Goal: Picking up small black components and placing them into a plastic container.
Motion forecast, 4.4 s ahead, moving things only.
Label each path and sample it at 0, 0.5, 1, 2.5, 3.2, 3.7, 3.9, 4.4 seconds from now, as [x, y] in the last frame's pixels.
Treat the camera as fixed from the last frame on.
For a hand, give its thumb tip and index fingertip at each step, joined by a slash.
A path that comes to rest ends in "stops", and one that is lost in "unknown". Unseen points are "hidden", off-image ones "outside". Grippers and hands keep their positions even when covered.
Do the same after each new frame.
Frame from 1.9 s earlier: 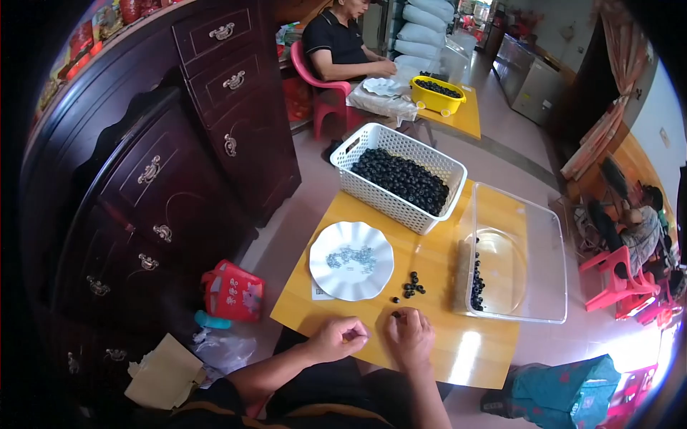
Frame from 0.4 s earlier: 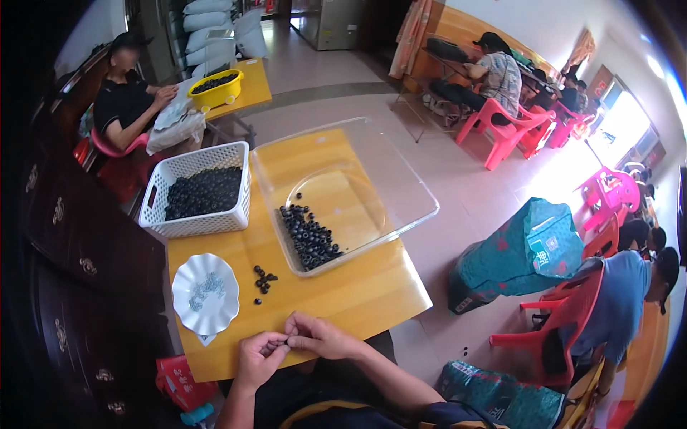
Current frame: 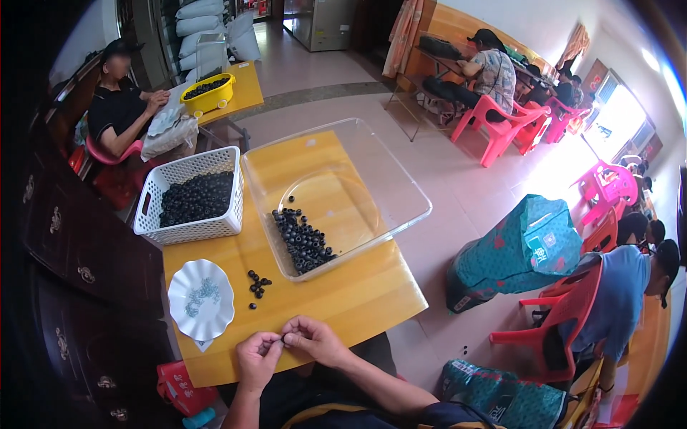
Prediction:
black plastic ring cap: [282, 339] hidden hidden [314, 320] [294, 342] [298, 335] [300, 332] [305, 326]
left hand: [280, 342]/[278, 339] [279, 344]/[274, 343] [277, 344]/[271, 344] [260, 323]/[256, 327] [289, 350]/[276, 348] [295, 358]/[282, 357] [296, 358]/[287, 348] [264, 326]/[257, 314]
right hand: [286, 336]/[283, 332] [282, 338]/[284, 336] [279, 337]/[280, 336] [315, 317]/[313, 314] [296, 332]/[291, 336] [297, 344]/[293, 346] [301, 336]/[296, 339] [310, 322]/[301, 317]

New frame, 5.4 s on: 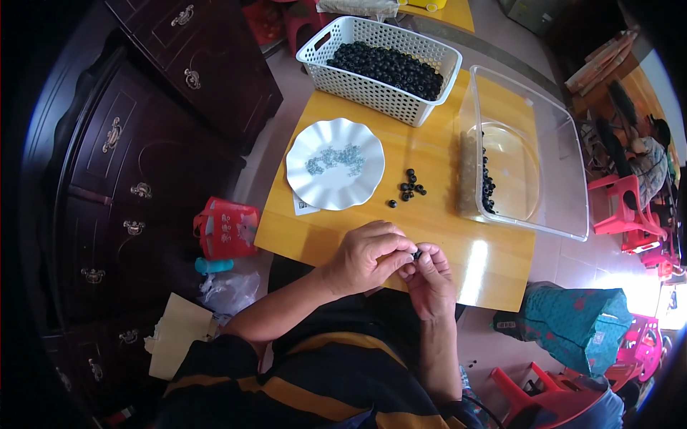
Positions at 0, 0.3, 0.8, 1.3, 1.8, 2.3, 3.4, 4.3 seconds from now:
black plastic ring cap: [416, 254] [415, 254] [406, 276] [391, 264] hidden hidden hidden hidden
black plastic ring cap: [392, 203] [392, 203] [392, 203] [392, 203] [391, 203] [403, 217] [411, 232] [410, 244]
left hand: [407, 253]/[409, 248] [406, 253]/[405, 250] [402, 288]/[415, 268] [390, 271]/[396, 260] [358, 82]/[357, 66] [356, 181]/[351, 177] [372, 215]/[372, 211] [402, 239]/[404, 236]
right hand: [427, 255]/[419, 246] [424, 256]/[419, 252] [415, 274]/[422, 260] [401, 264]/[408, 258] [394, 210]/[399, 198] [404, 222]/[407, 215] [416, 235]/[411, 226] [406, 250]/[407, 239]

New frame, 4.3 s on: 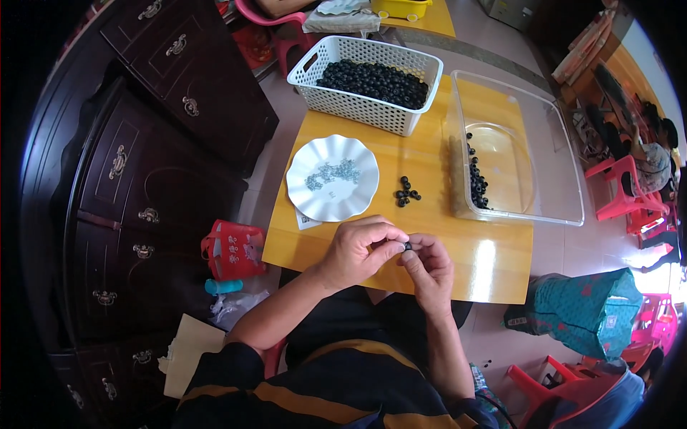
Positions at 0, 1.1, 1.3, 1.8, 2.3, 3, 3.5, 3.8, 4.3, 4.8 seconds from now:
black plastic ring cap: [407, 246] [438, 250] [439, 252] [441, 251] [439, 253] [450, 257] [440, 257] [455, 257] [450, 259] [450, 261]
tiny black insert: hidden hidden hidden [428, 247] [430, 248] [432, 249] [439, 253] [442, 255] [437, 257] hidden
left hand: [400, 243]/[402, 240] [405, 207]/[404, 201] [405, 205]/[406, 200] [427, 244]/[426, 241] [431, 251]/[431, 246] [431, 250]/[432, 246] [426, 255]/[429, 251] [438, 258]/[440, 253] [434, 260]/[439, 252] [430, 264]/[433, 256]
right hand: [405, 254]/[406, 243] [441, 254]/[435, 246] [437, 256]/[433, 245] [434, 254]/[428, 245] [428, 253]/[425, 245] [441, 256]/[437, 248] [429, 257]/[426, 250] [448, 261]/[441, 253] [442, 262]/[438, 254] [436, 263]/[434, 256]

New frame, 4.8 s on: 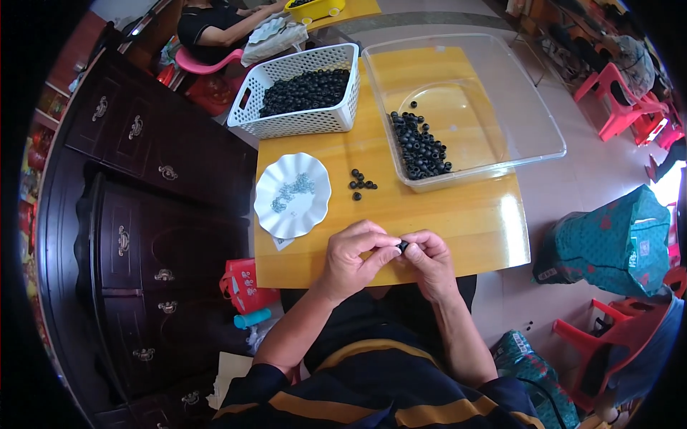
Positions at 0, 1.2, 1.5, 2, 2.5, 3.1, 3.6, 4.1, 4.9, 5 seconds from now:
black plastic ring cap: [369, 184] [369, 184] [369, 184] [369, 184] [368, 185] [372, 197] [373, 237] [385, 241] [388, 250] [389, 251]
left hand: [396, 251]/[396, 242] [390, 257]/[392, 245] [312, 139]/[311, 124] [294, 200]/[296, 196] [299, 217]/[298, 216] [305, 227]/[301, 225] [365, 247]/[366, 241] [374, 246]/[375, 242] [383, 251]/[383, 248] [382, 249]/[382, 247]
right hand: [407, 248]/[404, 241] [400, 257]/[405, 247] [407, 244]/[407, 239] [398, 243]/[396, 237] [379, 193]/[377, 180] [380, 205]/[383, 195] [385, 244]/[383, 229] [394, 247]/[391, 235] [398, 251]/[399, 247] [399, 251]/[399, 246]

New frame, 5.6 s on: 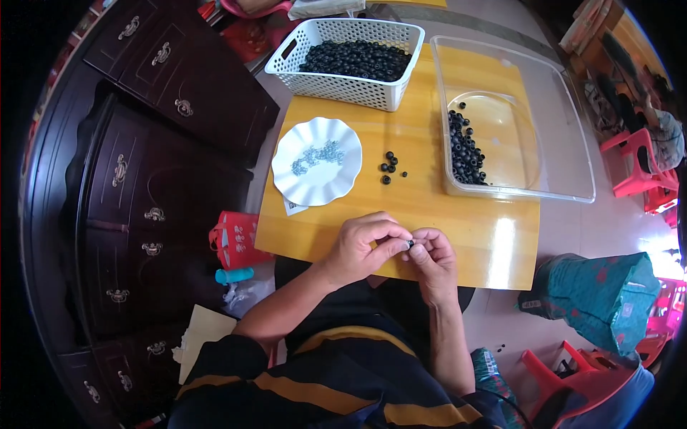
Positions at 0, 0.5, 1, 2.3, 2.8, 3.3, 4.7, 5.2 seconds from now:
black plastic ring cap: [410, 243] [417, 243] [419, 244] [410, 246] [396, 245] hidden [364, 256] [363, 261]
tiny black insert: [404, 174] [404, 174] [404, 174] [381, 240] hidden hidden hidden hidden
left hand: [405, 242]/[406, 238] [409, 244]/[412, 237] [407, 234]/[407, 227] [383, 243]/[383, 234] [376, 256]/[370, 247] [350, 261]/[346, 240] [369, 271]/[371, 254] [368, 278]/[369, 261]
right hand: [414, 245]/[415, 237] [419, 244]/[419, 241] [425, 244]/[422, 238] [420, 246]/[416, 237] [405, 246]/[400, 234] [381, 248]/[377, 240] [377, 257]/[388, 246] [374, 262]/[384, 248]

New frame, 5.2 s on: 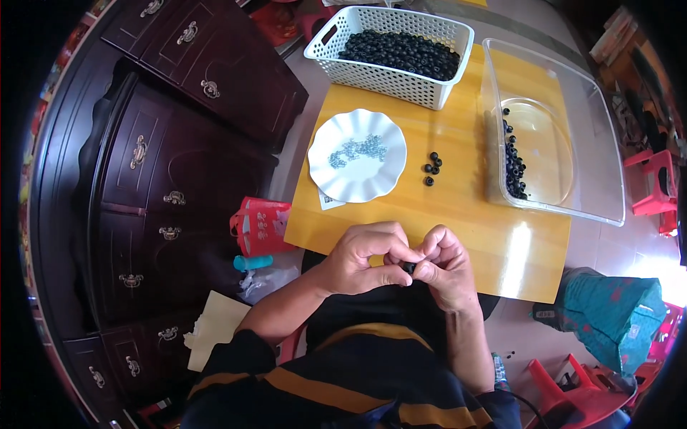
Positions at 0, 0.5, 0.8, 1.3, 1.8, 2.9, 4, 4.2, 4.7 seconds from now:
black plastic ring cap: [409, 267] [404, 273] [408, 274] [411, 267] [410, 259] [396, 245] [396, 243] [400, 245] [397, 248]
left hand: [410, 284]/[413, 266] [407, 290]/[408, 273] [408, 287]/[413, 269] [411, 284]/[417, 263] [408, 267]/[417, 254] [396, 251]/[401, 239] stops
right hand: [418, 268]/[427, 253] [411, 276]/[421, 256] [411, 277]/[421, 256] [417, 268]/[426, 253] [418, 255]/[427, 247] [403, 244]/[415, 237] [404, 242]/[412, 242] [407, 241]/[414, 237] [402, 248]/[411, 249]

